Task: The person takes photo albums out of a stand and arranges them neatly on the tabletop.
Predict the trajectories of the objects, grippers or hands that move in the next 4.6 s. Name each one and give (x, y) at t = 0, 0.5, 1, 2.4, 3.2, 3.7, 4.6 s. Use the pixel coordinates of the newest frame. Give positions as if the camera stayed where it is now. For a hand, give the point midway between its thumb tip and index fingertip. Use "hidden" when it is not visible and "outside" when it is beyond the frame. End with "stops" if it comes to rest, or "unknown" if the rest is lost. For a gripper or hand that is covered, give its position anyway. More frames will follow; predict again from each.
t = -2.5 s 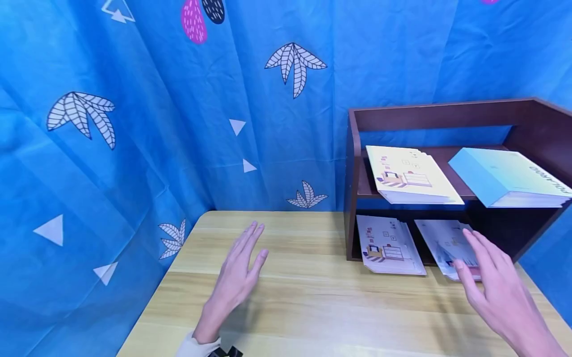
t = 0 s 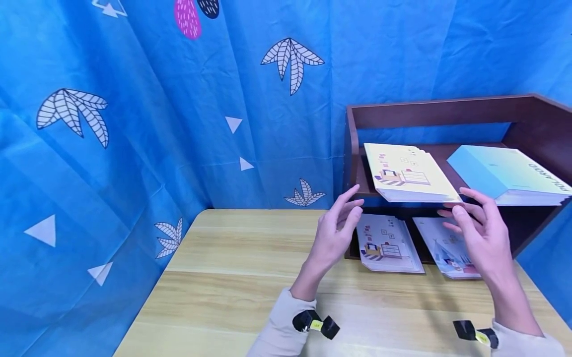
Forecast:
stack of pale yellow photo albums: (409, 173) (409, 173) (408, 173) (410, 171) (422, 171) (431, 175) (413, 181)
left hand: (356, 197) (366, 189) (374, 177) (383, 176) (389, 186) (393, 201) (369, 212)
right hand: (457, 199) (452, 194) (449, 190) (443, 187) (455, 194) (466, 208) (445, 216)

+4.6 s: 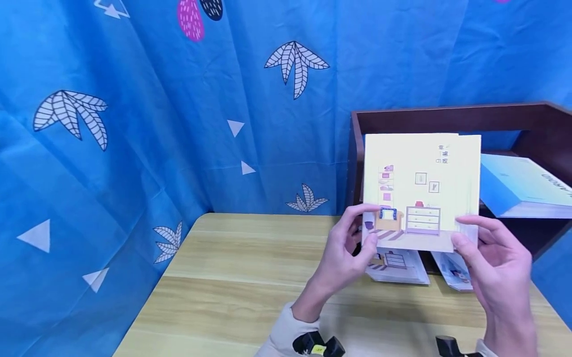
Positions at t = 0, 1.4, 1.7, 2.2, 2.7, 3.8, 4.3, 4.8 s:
stack of pale yellow photo albums: (422, 191) (368, 202) (362, 204) (353, 205) (341, 205) (313, 199) (303, 196) (294, 195)
left hand: (376, 223) (325, 228) (318, 229) (312, 228) (300, 225) (275, 219) (265, 217) (256, 215)
right hand: (456, 229) (404, 234) (397, 235) (387, 236) (375, 234) (348, 227) (338, 223) (326, 220)

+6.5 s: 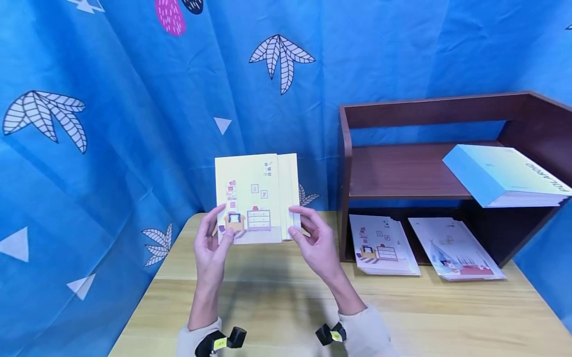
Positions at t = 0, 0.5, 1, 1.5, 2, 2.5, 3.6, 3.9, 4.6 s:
stack of pale yellow photo albums: (257, 198) (250, 199) (241, 201) (238, 202) (237, 202) (235, 205) (232, 209) (233, 212) (235, 215)
left hand: (222, 217) (215, 218) (206, 219) (202, 218) (201, 218) (201, 220) (198, 224) (198, 224) (202, 228)
right hand: (286, 219) (278, 219) (269, 222) (264, 221) (264, 219) (261, 222) (257, 226) (257, 228) (258, 233)

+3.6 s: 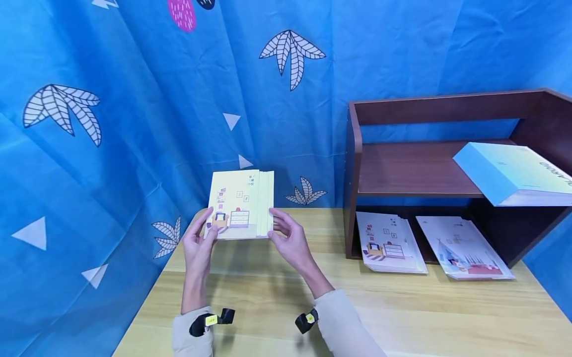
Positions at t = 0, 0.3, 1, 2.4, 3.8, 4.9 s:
stack of pale yellow photo albums: (240, 204) (241, 207) (244, 210) (250, 224) (253, 232) (252, 233)
left hand: (207, 218) (208, 218) (211, 222) (219, 233) (224, 240) (225, 242)
right hand: (265, 221) (265, 223) (266, 228) (269, 240) (270, 250) (270, 253)

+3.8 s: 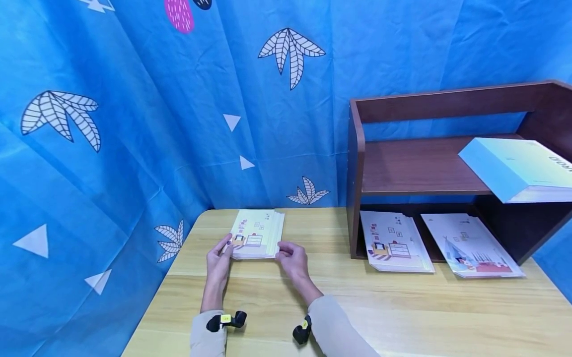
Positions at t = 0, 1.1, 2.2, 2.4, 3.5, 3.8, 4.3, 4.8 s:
left hand: (227, 242) (228, 244) (227, 241) (226, 237) (229, 232) (230, 230) (240, 228) (251, 226)
right hand: (273, 251) (273, 255) (278, 249) (280, 248) (294, 239) (300, 235) (309, 230) (316, 227)

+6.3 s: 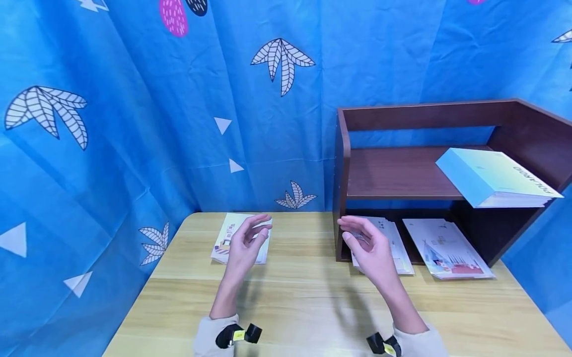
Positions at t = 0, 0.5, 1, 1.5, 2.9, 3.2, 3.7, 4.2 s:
left hand: (263, 224) (275, 224) (289, 224) (306, 224) (353, 230) (360, 227) (384, 230) (400, 229)
right hand: (341, 226) (351, 224) (362, 225) (375, 227) (412, 233) (421, 233) (445, 235) (473, 238)

